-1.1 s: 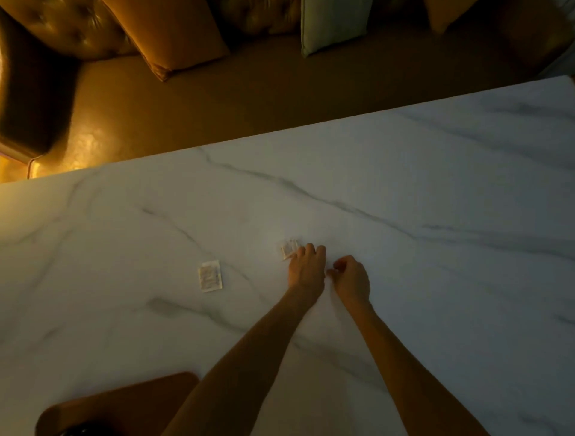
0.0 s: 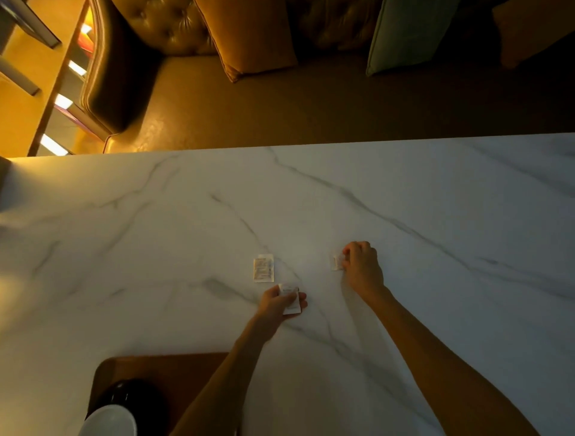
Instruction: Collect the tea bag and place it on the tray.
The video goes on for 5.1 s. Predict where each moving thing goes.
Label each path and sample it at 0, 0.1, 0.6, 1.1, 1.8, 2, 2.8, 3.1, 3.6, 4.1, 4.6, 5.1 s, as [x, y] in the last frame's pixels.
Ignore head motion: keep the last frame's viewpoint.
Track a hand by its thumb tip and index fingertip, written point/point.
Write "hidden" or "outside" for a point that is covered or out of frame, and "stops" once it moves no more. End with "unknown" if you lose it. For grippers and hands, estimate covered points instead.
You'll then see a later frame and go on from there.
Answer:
white tea bag packet: [290, 300] [290, 300] [287, 324] [248, 313] [230, 304] [237, 319] [269, 264] [266, 265] [252, 308] outside outside outside
white tea bag packet: [339, 261] [341, 264] [293, 302] hidden hidden hidden hidden hidden hidden hidden hidden hidden
white tea bag packet: [263, 268] [263, 268] [263, 268] [264, 267] [261, 283] [250, 303] hidden hidden hidden hidden hidden hidden
left hand: [296, 294]/[299, 291] [296, 295]/[299, 291] [291, 291]/[306, 301] [249, 301]/[258, 299] [234, 292]/[241, 296] [239, 288]/[255, 292] [260, 268]/[264, 260] [253, 268]/[259, 256] [238, 297]/[248, 295] outside outside outside
right hand: [345, 261]/[348, 256] [344, 262]/[352, 256] [296, 297]/[279, 293] [255, 283]/[254, 277] [254, 276]/[249, 274] [243, 296]/[228, 288] [275, 266]/[273, 261] [274, 265]/[269, 258] [263, 310]/[261, 311] outside/[207, 425] outside outside

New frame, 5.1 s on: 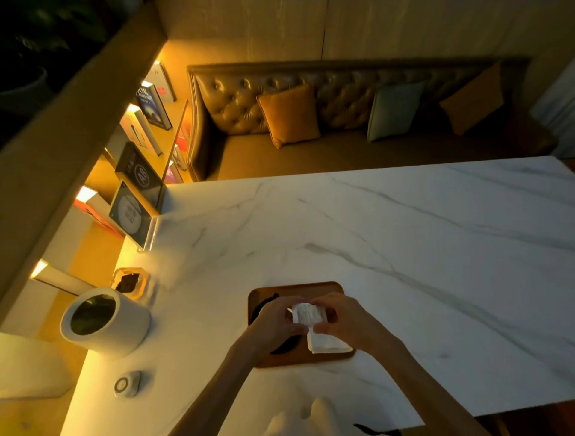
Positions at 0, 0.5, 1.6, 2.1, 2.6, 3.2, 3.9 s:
white tea bag packet: [309, 315] [313, 304] [326, 301] stops
left hand: [310, 329]/[307, 299] [301, 300]/[308, 292] [315, 296]/[314, 293] [315, 301]/[311, 299] stops
right hand: [311, 327]/[310, 301] [318, 316]/[315, 291] [337, 301]/[337, 299] stops

